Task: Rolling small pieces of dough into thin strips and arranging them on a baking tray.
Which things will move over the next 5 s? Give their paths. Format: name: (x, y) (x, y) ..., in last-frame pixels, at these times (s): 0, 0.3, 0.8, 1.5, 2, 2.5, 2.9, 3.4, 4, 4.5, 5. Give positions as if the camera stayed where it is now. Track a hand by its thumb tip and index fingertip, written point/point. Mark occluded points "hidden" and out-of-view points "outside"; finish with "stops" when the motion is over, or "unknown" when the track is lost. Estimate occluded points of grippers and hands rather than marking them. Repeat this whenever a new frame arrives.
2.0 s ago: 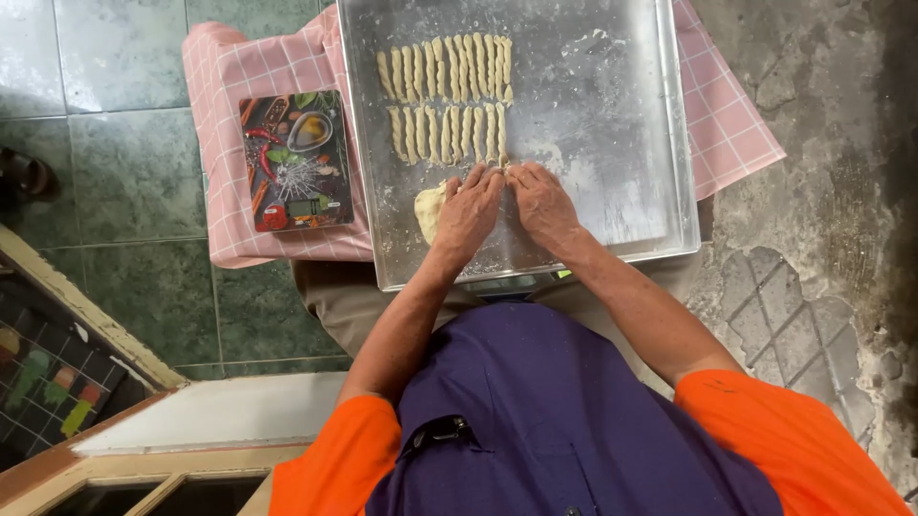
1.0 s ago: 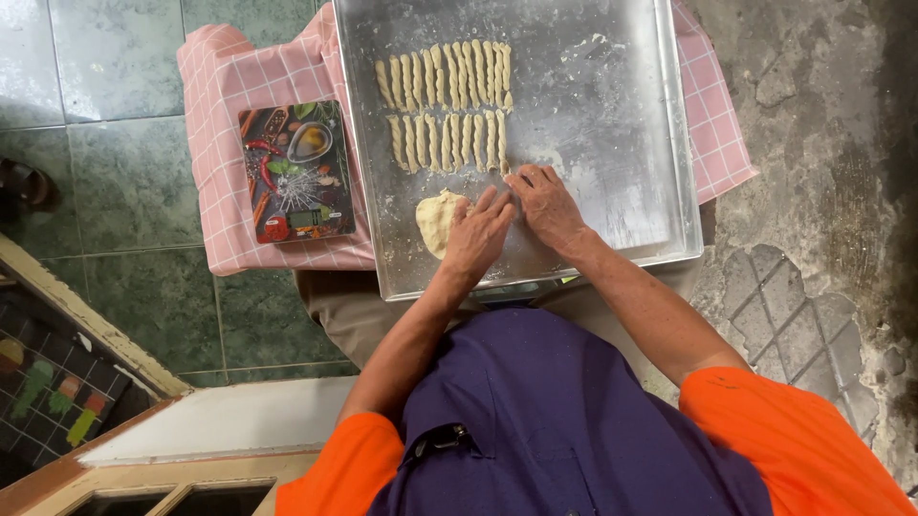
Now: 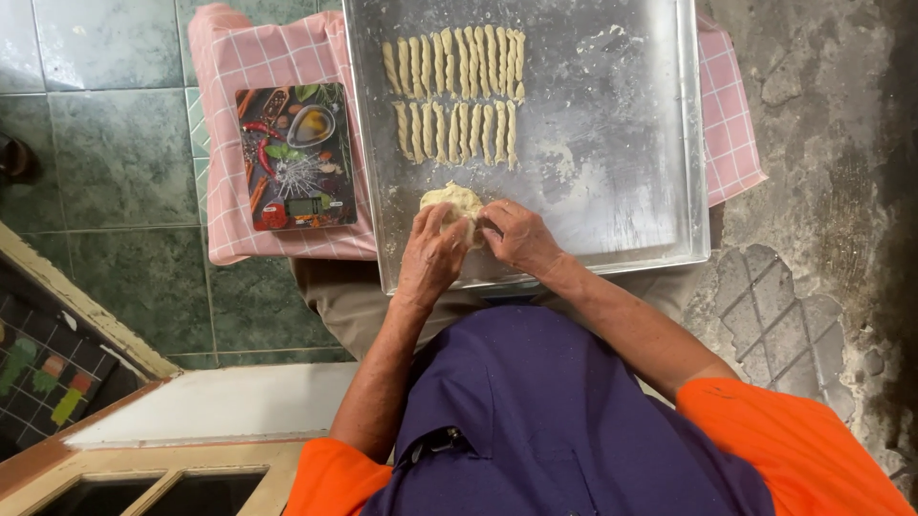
small dough piece: hidden hidden hidden (489, 231) (317, 171) (309, 158) (309, 158) (309, 158) (309, 158) (331, 161) (492, 230)
left hand: (468, 238)/(468, 221) (464, 239)/(466, 222) (464, 241)/(467, 221) (487, 228)/(494, 225) (302, 165)/(304, 153) (296, 218)/(295, 197) (482, 254)/(478, 232) (495, 250)/(490, 234) (383, 189)/(385, 179) (322, 164)/(324, 160) (480, 231)/(488, 221)
right hand: (479, 230)/(480, 218) (479, 229)/(479, 223) (491, 242)/(489, 237) (491, 224)/(489, 224) (478, 215)/(479, 211) (481, 219)/(480, 219) (503, 233)/(504, 219) (490, 240)/(492, 232) (502, 230)/(495, 232) (512, 223)/(505, 222) (491, 233)/(490, 225)

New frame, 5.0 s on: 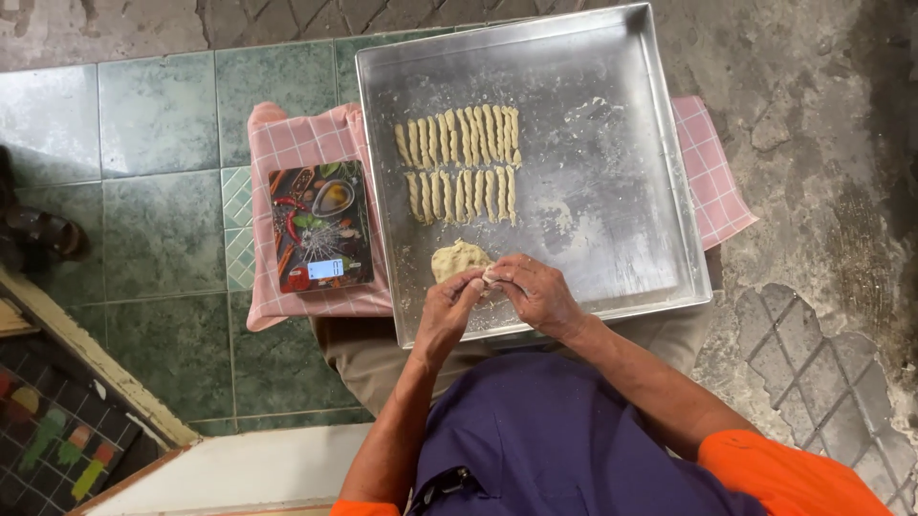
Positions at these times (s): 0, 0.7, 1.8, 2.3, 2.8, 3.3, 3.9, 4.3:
small dough piece: (489, 277) (508, 278) (512, 268) (515, 280) (517, 276) (515, 276) (520, 272) (521, 269)
left hand: (480, 280)/(487, 270) (502, 279)/(502, 278) (503, 271)/(498, 266) (495, 278)/(509, 292) (508, 277)/(503, 268) (504, 279)/(503, 272) (506, 275)/(512, 284) (508, 273)/(509, 271)
right hand: (491, 280)/(489, 273) (511, 272)/(512, 270) (501, 283)/(508, 274) (507, 283)/(515, 270) (517, 271)/(510, 275) (509, 277)/(507, 273) (523, 269)/(517, 266) (524, 266)/(521, 259)

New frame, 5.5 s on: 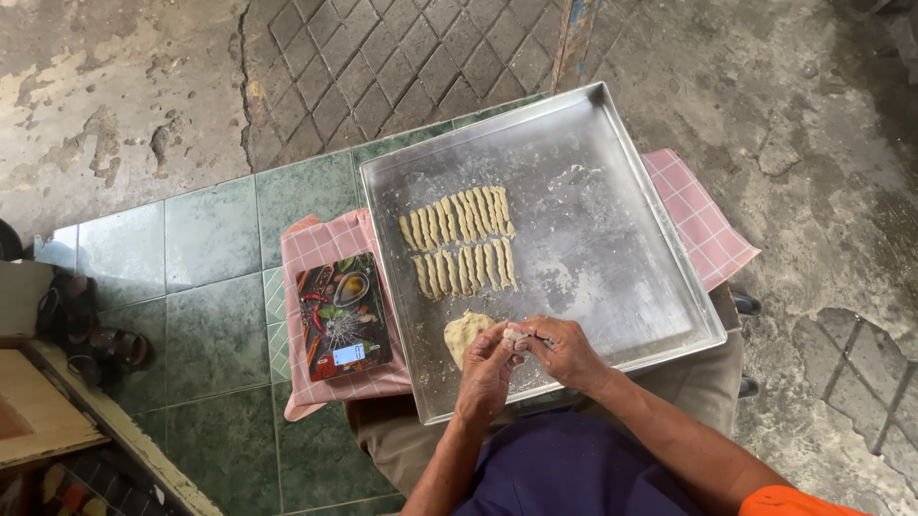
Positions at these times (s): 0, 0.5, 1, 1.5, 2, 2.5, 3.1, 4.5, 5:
left hand: (511, 339)/(510, 323) (510, 346)/(518, 348) (512, 340)/(513, 340) (508, 343)/(519, 359) (505, 343)/(508, 338) (503, 345)/(519, 360) (503, 338)/(513, 352) (516, 343)/(518, 329) (503, 337)/(510, 335)

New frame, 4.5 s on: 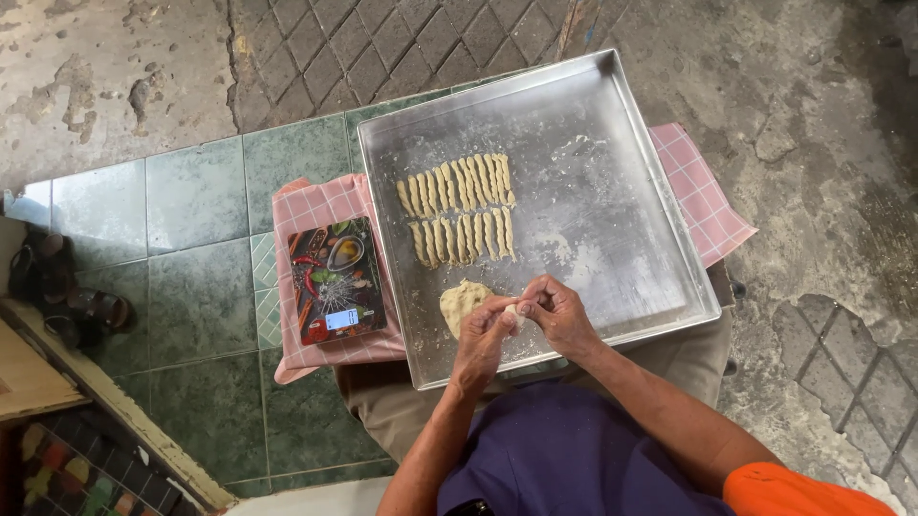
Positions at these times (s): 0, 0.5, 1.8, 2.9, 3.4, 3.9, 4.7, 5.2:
left hand: (515, 313)/(518, 299) (503, 306)/(509, 305) (516, 312)/(502, 293) (504, 306)/(504, 299) (518, 311)/(509, 303) (539, 356)/(541, 341) (544, 361)/(540, 354) (543, 362)/(540, 355)
right hand: (518, 303)/(521, 297) (512, 317)/(513, 289) (516, 298)/(510, 297) (506, 317)/(505, 298) (518, 307)/(511, 302) (555, 281)/(554, 258) (521, 253)/(538, 206) (535, 194)/(551, 154)

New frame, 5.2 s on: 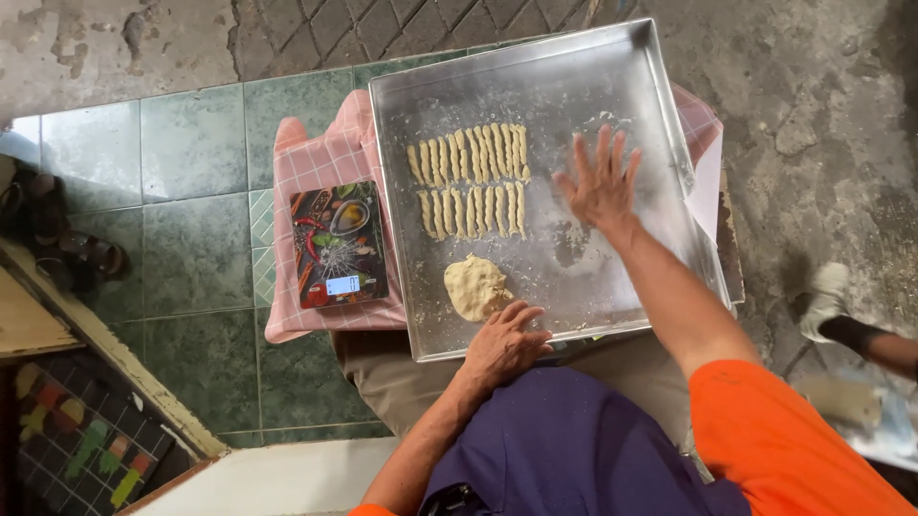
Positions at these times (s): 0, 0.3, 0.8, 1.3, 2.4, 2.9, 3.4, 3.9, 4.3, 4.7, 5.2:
right hand: (556, 173)/(577, 132) (532, 213)/(550, 166) (541, 200)/(560, 157) (526, 273)/(548, 231) (537, 218)/(551, 174) (522, 264)/(537, 215) (545, 175)/(570, 130) (523, 258)/(534, 212) (542, 180)/(560, 144) (517, 263)/(527, 218) (535, 204)/(551, 158)

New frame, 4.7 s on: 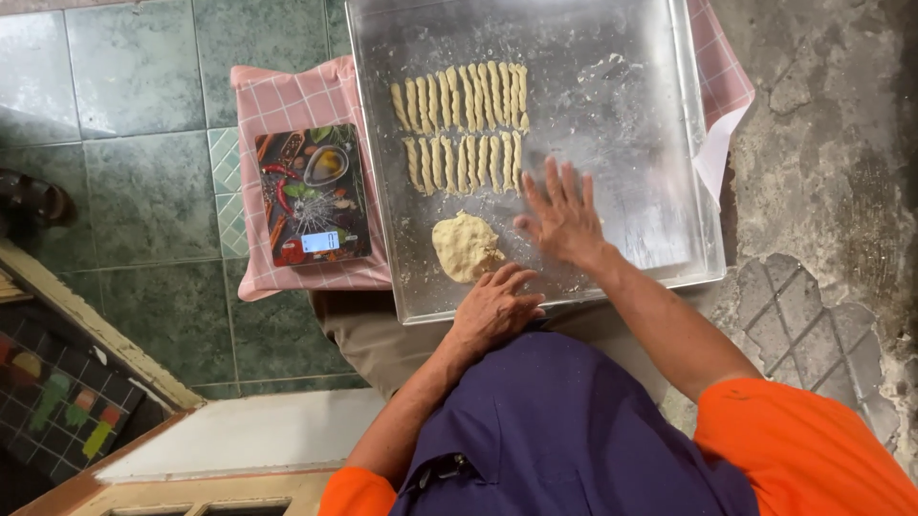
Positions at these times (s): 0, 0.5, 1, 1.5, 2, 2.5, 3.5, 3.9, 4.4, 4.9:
small dough piece: hidden hidden hidden hidden (576, 176) (601, 225) (589, 195) (584, 184) hidden hidden
right hand: (509, 220)/(522, 171) (532, 155)/(553, 102) (533, 160)/(554, 110) (514, 170)/(528, 119) (537, 128)/(551, 75) (518, 244)/(514, 189) (549, 189)/(556, 129) (548, 130)/(561, 80) (517, 216)/(519, 161) (524, 164)/(532, 110)

